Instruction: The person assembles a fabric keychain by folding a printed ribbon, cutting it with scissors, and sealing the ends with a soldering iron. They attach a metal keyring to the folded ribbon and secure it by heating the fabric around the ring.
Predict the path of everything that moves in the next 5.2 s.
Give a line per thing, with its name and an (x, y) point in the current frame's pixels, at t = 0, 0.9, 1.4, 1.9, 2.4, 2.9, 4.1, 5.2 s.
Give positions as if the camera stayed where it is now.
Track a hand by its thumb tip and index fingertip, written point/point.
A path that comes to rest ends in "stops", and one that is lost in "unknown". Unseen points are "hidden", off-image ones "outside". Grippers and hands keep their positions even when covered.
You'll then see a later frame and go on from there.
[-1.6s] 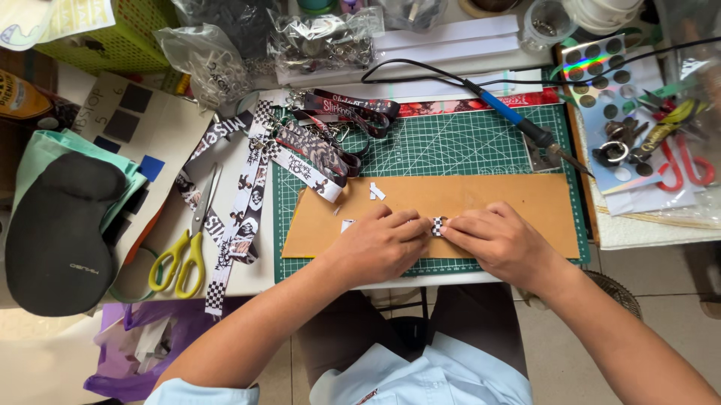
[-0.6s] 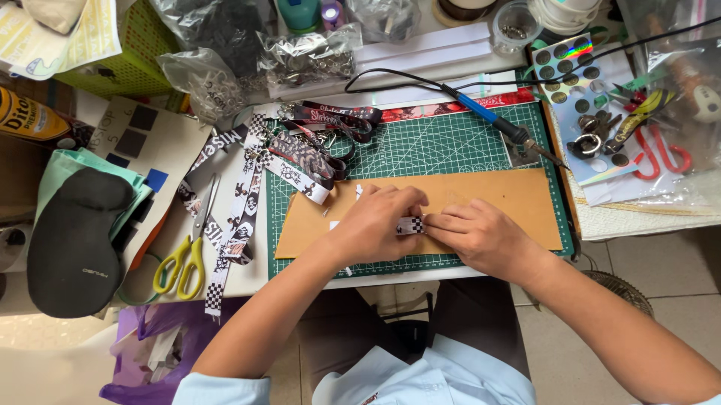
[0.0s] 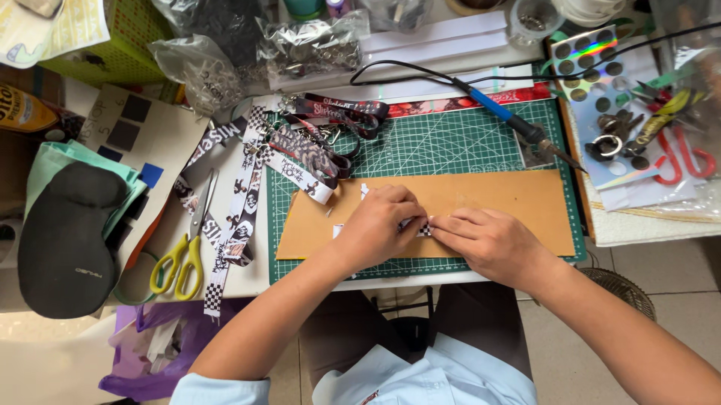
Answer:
white checkered ribbon keychain with metal clasp: (419, 228) (428, 228) (427, 228) (427, 225) (427, 225) (427, 224) (419, 225) (390, 226)
blue-handled soldering iron: (517, 121) (517, 121) (517, 121) (517, 121) (517, 121) (517, 121) (517, 121) (358, 145)
left hand: (422, 226)/(424, 219) (413, 253)/(421, 238) (408, 253)/(418, 242) (412, 248)/(418, 239) (414, 248)/(417, 239) (411, 247)/(418, 238) (409, 248)/(420, 230) (358, 147)/(366, 137)

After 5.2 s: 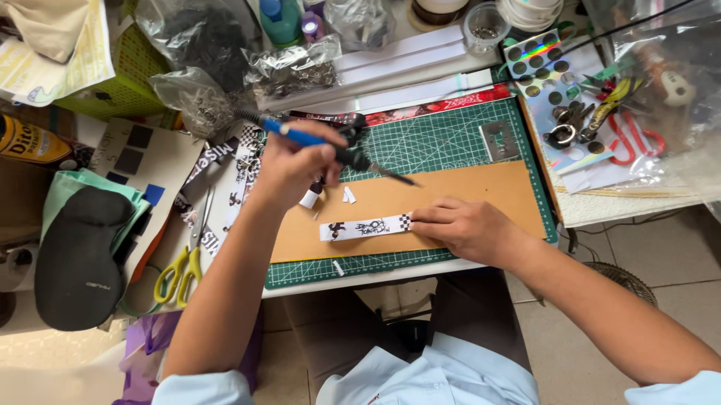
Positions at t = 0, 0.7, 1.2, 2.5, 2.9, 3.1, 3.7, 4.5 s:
white checkered ribbon keychain with metal clasp: (374, 227) (383, 230) (384, 231) hidden hidden hidden (402, 229) (390, 228)
blue-handled soldering iron: (330, 149) (350, 219) (352, 218) (390, 202) (396, 200) (399, 198) (400, 193) (393, 189)
left hand: (333, 153)/(341, 144) (360, 227)/(361, 214) (360, 226)/(364, 215) (407, 223)/(396, 221) (410, 221)/(399, 217) (410, 220)/(399, 216) (407, 220)/(385, 217) (406, 218)/(398, 209)

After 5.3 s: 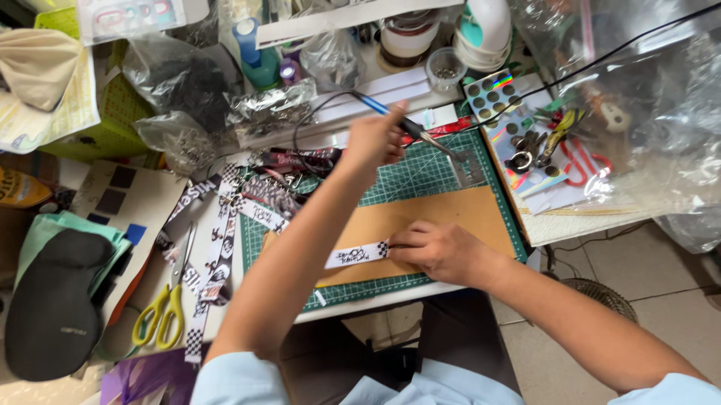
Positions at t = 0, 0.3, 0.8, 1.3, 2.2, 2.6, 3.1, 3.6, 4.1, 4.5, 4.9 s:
white checkered ribbon keychain with metal clasp: (360, 254) (374, 253) (355, 256) (374, 248) (392, 240) (393, 240) (397, 271) (409, 313) (421, 273) (428, 277) (420, 286)
blue-handled soldering iron: (401, 120) (442, 130) (446, 139) stops
left hand: (403, 103)/(395, 133) (462, 123)/(444, 152) (400, 208)/(398, 203) (386, 266)/(386, 256) (385, 239)/(390, 206) (389, 242)/(392, 232) (387, 288)/(394, 290) (407, 309)/(410, 259) (413, 275)/(402, 255) (418, 280)/(402, 267) (413, 280)/(394, 269)
right hand: (416, 258)/(394, 256) (411, 260)/(398, 257) (412, 261)/(395, 257) (417, 258)/(395, 252) (407, 243)/(402, 233) (407, 240)/(403, 230) (425, 268)/(414, 265) (434, 289)/(425, 286) (455, 273)/(431, 251) (460, 279)/(469, 242) (451, 286)/(443, 266)

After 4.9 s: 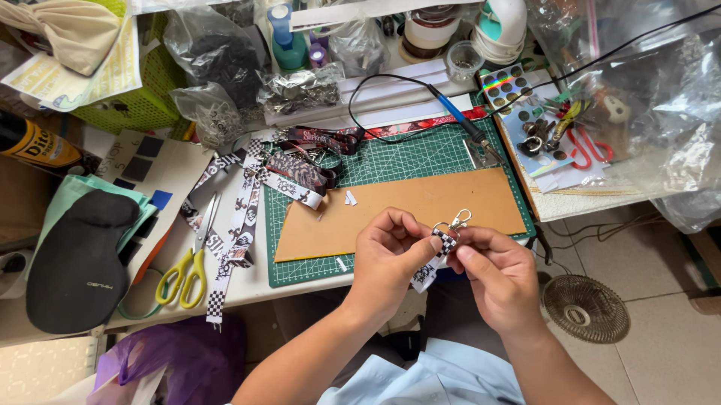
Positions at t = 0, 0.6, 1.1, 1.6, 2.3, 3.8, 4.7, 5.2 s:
white checkered ribbon keychain with metal clasp: (439, 251) (443, 250) (446, 249) (436, 245) (448, 247) (473, 252) (536, 238) (528, 233)
blue-handled soldering iron: (464, 121) (464, 121) (464, 121) (464, 121) (464, 121) (464, 121) (456, 112) (461, 213)
left hand: (436, 241)/(417, 232) (437, 243)/(420, 235) (437, 250)/(432, 239) (431, 242)/(408, 223) (444, 247)/(423, 227) (484, 231)/(481, 224) (455, 115)/(450, 125) (454, 231)/(444, 216)
right hand: (467, 253)/(459, 235) (469, 249)/(458, 232) (467, 253)/(460, 241) (464, 254)/(451, 241) (462, 252)/(455, 244) (493, 240)/(488, 235) (557, 232)/(554, 224) (551, 228)/(549, 225)

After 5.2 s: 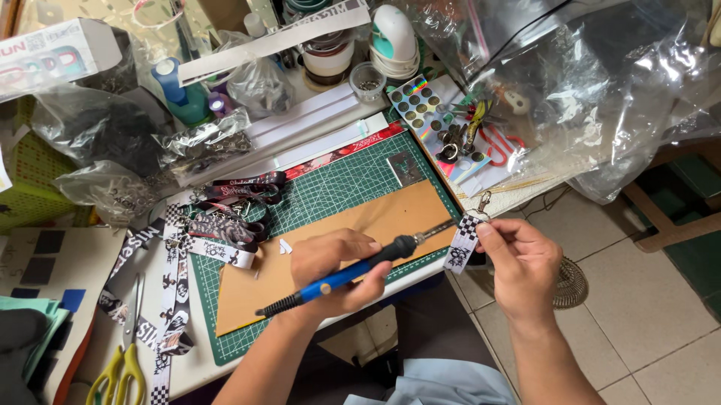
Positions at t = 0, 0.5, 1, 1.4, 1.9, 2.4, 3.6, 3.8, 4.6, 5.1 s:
white checkered ribbon keychain with metal clasp: (465, 237) (465, 241) (463, 249) (457, 252) (428, 264) (420, 262) (423, 248) (435, 223) (444, 214) (440, 220)
blue-handled soldering iron: (370, 263) (376, 275) (387, 295) (391, 308) (365, 226) (363, 222) (364, 227) (321, 229) (364, 300) (363, 298)
left hand: (385, 264)/(370, 252) (396, 276)/(382, 264) (408, 293)/(397, 278) (409, 303)/(397, 289) (416, 246)/(386, 228) (408, 244)/(381, 221) (410, 246)/(388, 223) (352, 239)/(365, 202) (388, 288)/(381, 268) (388, 286)/(381, 267)
right hand: (484, 229)/(483, 225) (482, 234)/(482, 229) (474, 238)/(482, 234) (469, 240)/(475, 235) (449, 249)/(444, 238) (432, 242)/(427, 233) (441, 242)/(439, 229) (462, 219)/(464, 206) (471, 215)/(481, 199) (465, 226)/(487, 213)

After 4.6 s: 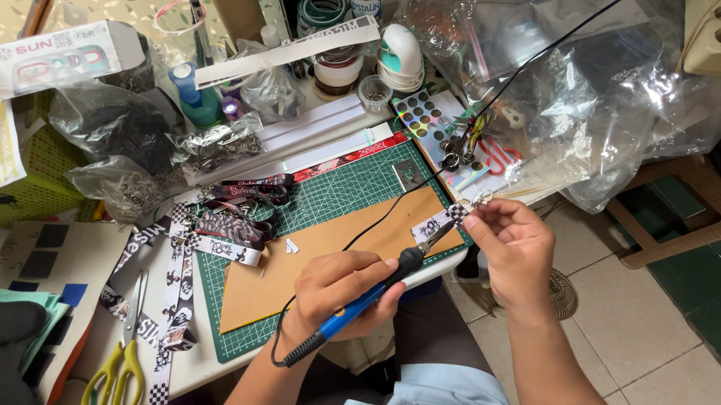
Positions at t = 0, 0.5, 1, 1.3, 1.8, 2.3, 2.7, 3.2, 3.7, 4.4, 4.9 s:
white checkered ribbon keychain with metal clasp: (446, 219) (443, 224) (446, 226) (432, 242) (428, 241) (449, 224) (450, 227) (446, 231) (445, 236) (426, 263) (421, 273)
blue-handled soldering iron: (383, 285) (382, 283) (373, 293) (370, 224) (393, 222) (351, 258) (376, 295) (387, 302) (393, 306) (392, 219) (386, 221)
left hand: (397, 283)/(392, 262) (397, 281)/(392, 261) (392, 286)/(384, 265) (409, 251)/(389, 233) (428, 246)/(403, 231) (362, 281)/(363, 222) (383, 297)/(384, 278) (391, 303)/(397, 283) (397, 310)/(404, 289) (428, 255)/(400, 235) (393, 238)/(403, 220)
right hand: (472, 221)/(482, 205) (467, 230)/(488, 218) (468, 233)/(495, 229) (457, 243)/(486, 232) (444, 249)/(473, 242) (472, 227)/(500, 221) (481, 229)/(513, 225) (474, 235)/(504, 233) (467, 240)/(500, 247) (447, 255)/(477, 252) (444, 265)/(471, 265)

